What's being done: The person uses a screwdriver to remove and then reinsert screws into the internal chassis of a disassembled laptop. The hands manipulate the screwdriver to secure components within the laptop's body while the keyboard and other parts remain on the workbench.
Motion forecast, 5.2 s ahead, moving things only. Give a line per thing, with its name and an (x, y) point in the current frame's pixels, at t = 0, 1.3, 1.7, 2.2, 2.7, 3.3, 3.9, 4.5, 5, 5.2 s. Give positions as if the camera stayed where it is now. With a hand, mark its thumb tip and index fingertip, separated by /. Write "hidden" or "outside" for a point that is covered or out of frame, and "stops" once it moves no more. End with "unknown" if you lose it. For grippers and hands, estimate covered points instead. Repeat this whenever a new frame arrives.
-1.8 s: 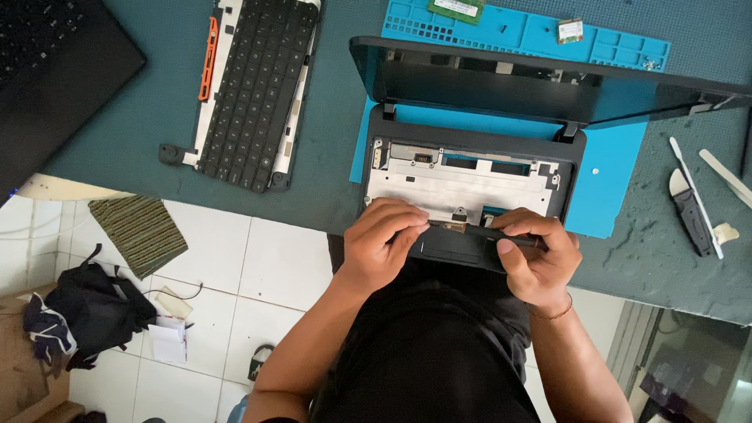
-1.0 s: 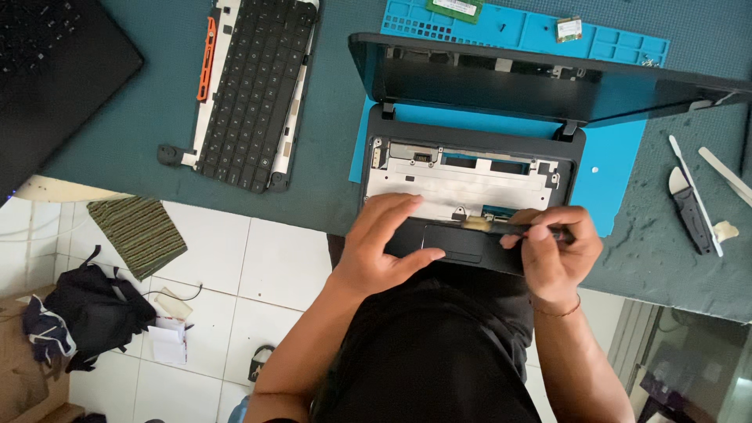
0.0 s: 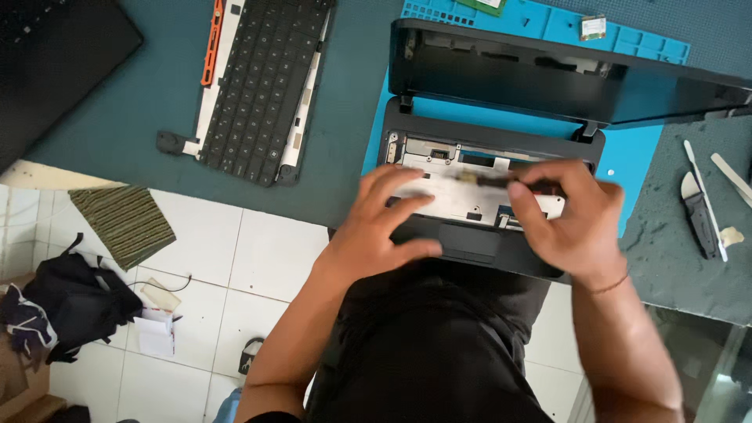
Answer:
black and red screwdriver: (503, 182) (437, 151) (438, 155) (445, 150) (441, 150) stops
left hand: (439, 251)/(433, 202) (426, 212)/(419, 177) stops
right hand: (516, 185)/(527, 179) (449, 142)/(454, 148) (434, 165)/(456, 143) (434, 157)/(473, 138) (437, 159)/(472, 134) (435, 160)/(463, 140) (446, 160)/(459, 145) (450, 152)/(467, 148) (445, 153)/(456, 140) (435, 161)/(462, 145)

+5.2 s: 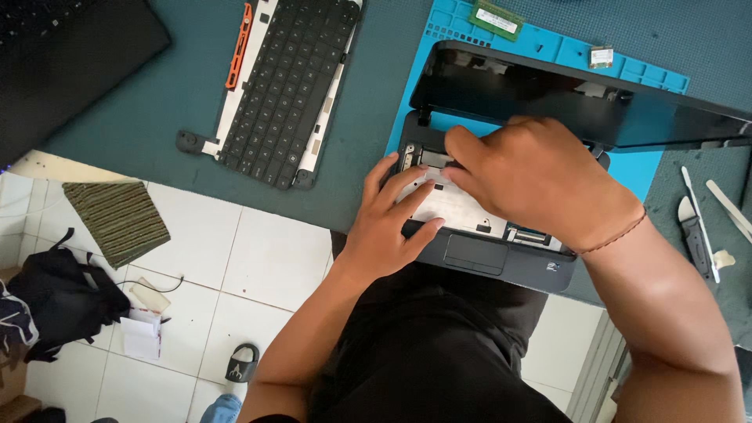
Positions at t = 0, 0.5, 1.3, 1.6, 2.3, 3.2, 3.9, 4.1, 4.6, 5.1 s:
right hand: (452, 172)/(480, 159) (457, 166)/(481, 158) (458, 176)/(465, 152) (450, 172)/(486, 154) (461, 173)/(473, 152) (450, 172)/(478, 151) (460, 171)/(482, 159) (449, 172)/(483, 154) (455, 173)/(482, 154) (452, 172)/(480, 162)

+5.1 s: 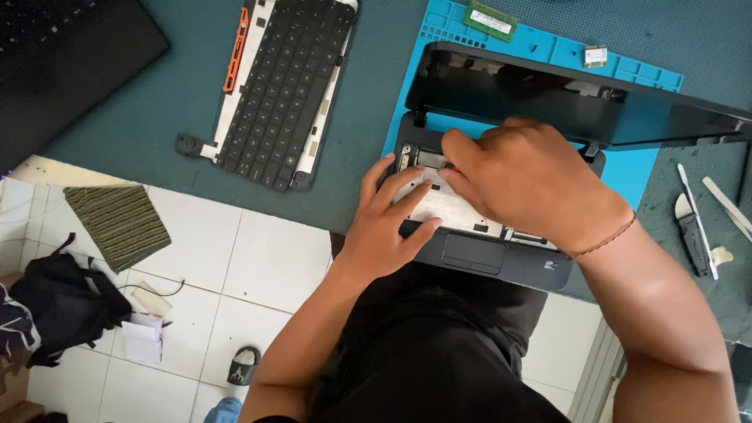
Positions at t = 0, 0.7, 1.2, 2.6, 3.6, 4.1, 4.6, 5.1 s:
black and red screwdriver: (451, 166) (455, 166) (456, 166) (501, 237) (516, 237) (521, 229) (539, 171) (519, 145)
left hand: (438, 221)/(432, 188) (438, 222)/(432, 187) (437, 222)/(433, 187) (458, 228)/(462, 224) (448, 217)/(452, 210) (463, 224)/(452, 185) (444, 217)/(443, 181) (445, 219)/(448, 186)
right hand: (448, 172)/(475, 162) (462, 175)/(473, 156) (458, 171)/(479, 160) (499, 245)/(510, 248) (532, 249)/(545, 256) (558, 235)/(543, 230) (534, 176)/(562, 162) (512, 152)/(520, 131)

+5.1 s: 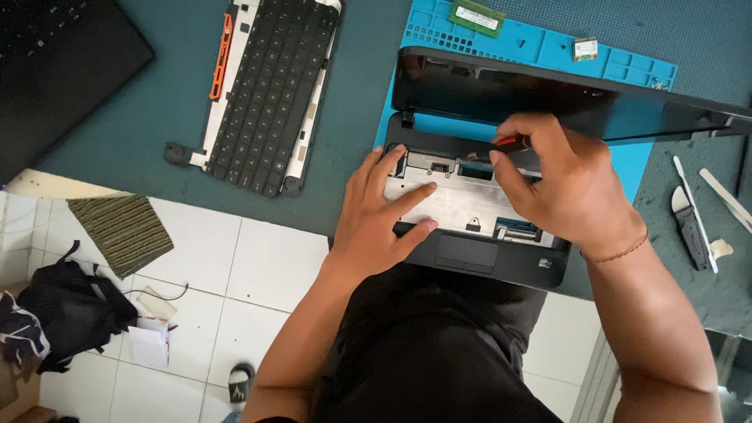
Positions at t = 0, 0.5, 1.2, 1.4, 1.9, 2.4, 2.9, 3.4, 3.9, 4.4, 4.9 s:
black and red screwdriver: (503, 146) (493, 147) (461, 163) (473, 161) (476, 158) (480, 162) (482, 159) stops
right hand: (497, 153)/(503, 131) (491, 156)/(495, 133) (468, 156)/(480, 162) (459, 159)/(503, 160) (479, 165)/(488, 150) (489, 164)/(490, 140) (491, 170)/(490, 144) (492, 165)/(495, 139) (490, 167)/(492, 141) stops

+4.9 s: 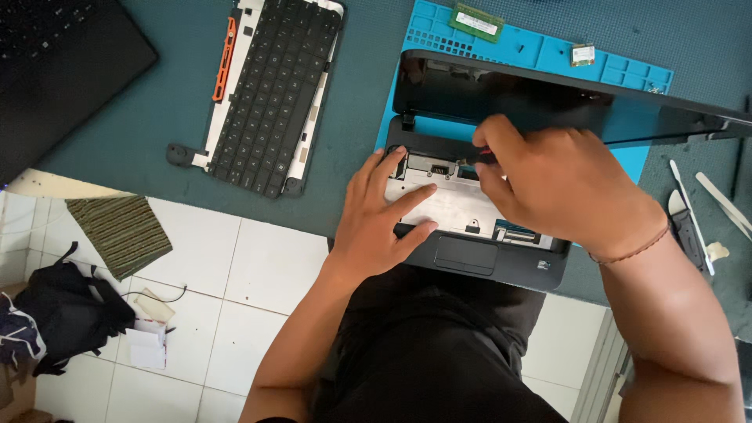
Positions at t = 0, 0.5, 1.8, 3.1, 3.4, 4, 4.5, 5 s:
right hand: (490, 165)/(495, 147) (490, 166)/(495, 147) (477, 163)/(510, 143) (473, 163)/(521, 150) (487, 168)/(499, 152) (477, 169)/(509, 140) (471, 163)/(518, 153) (474, 164)/(513, 137)

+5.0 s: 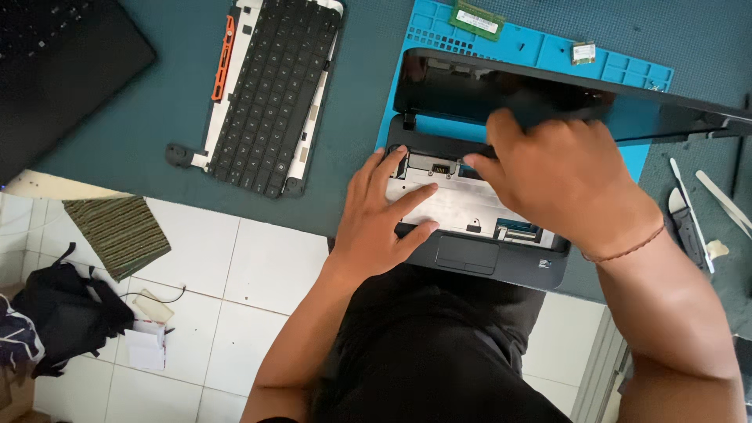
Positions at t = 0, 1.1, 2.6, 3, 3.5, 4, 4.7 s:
black and red screwdriver: (483, 154) (482, 154) (583, 210) (534, 182) (514, 158) (497, 162) (472, 166)
left hand: (435, 221)/(437, 188) (436, 222)/(437, 189) (443, 212)/(442, 183) (453, 208)/(455, 181) (454, 205)/(457, 172) (454, 205)/(458, 169) (435, 196)/(441, 158)
right hand: (475, 163)/(514, 137) (484, 165)/(506, 144) (609, 207)/(609, 210) (536, 180)/(546, 176) (508, 155)/(517, 149) (497, 169)/(496, 159) (482, 161)/(489, 163)

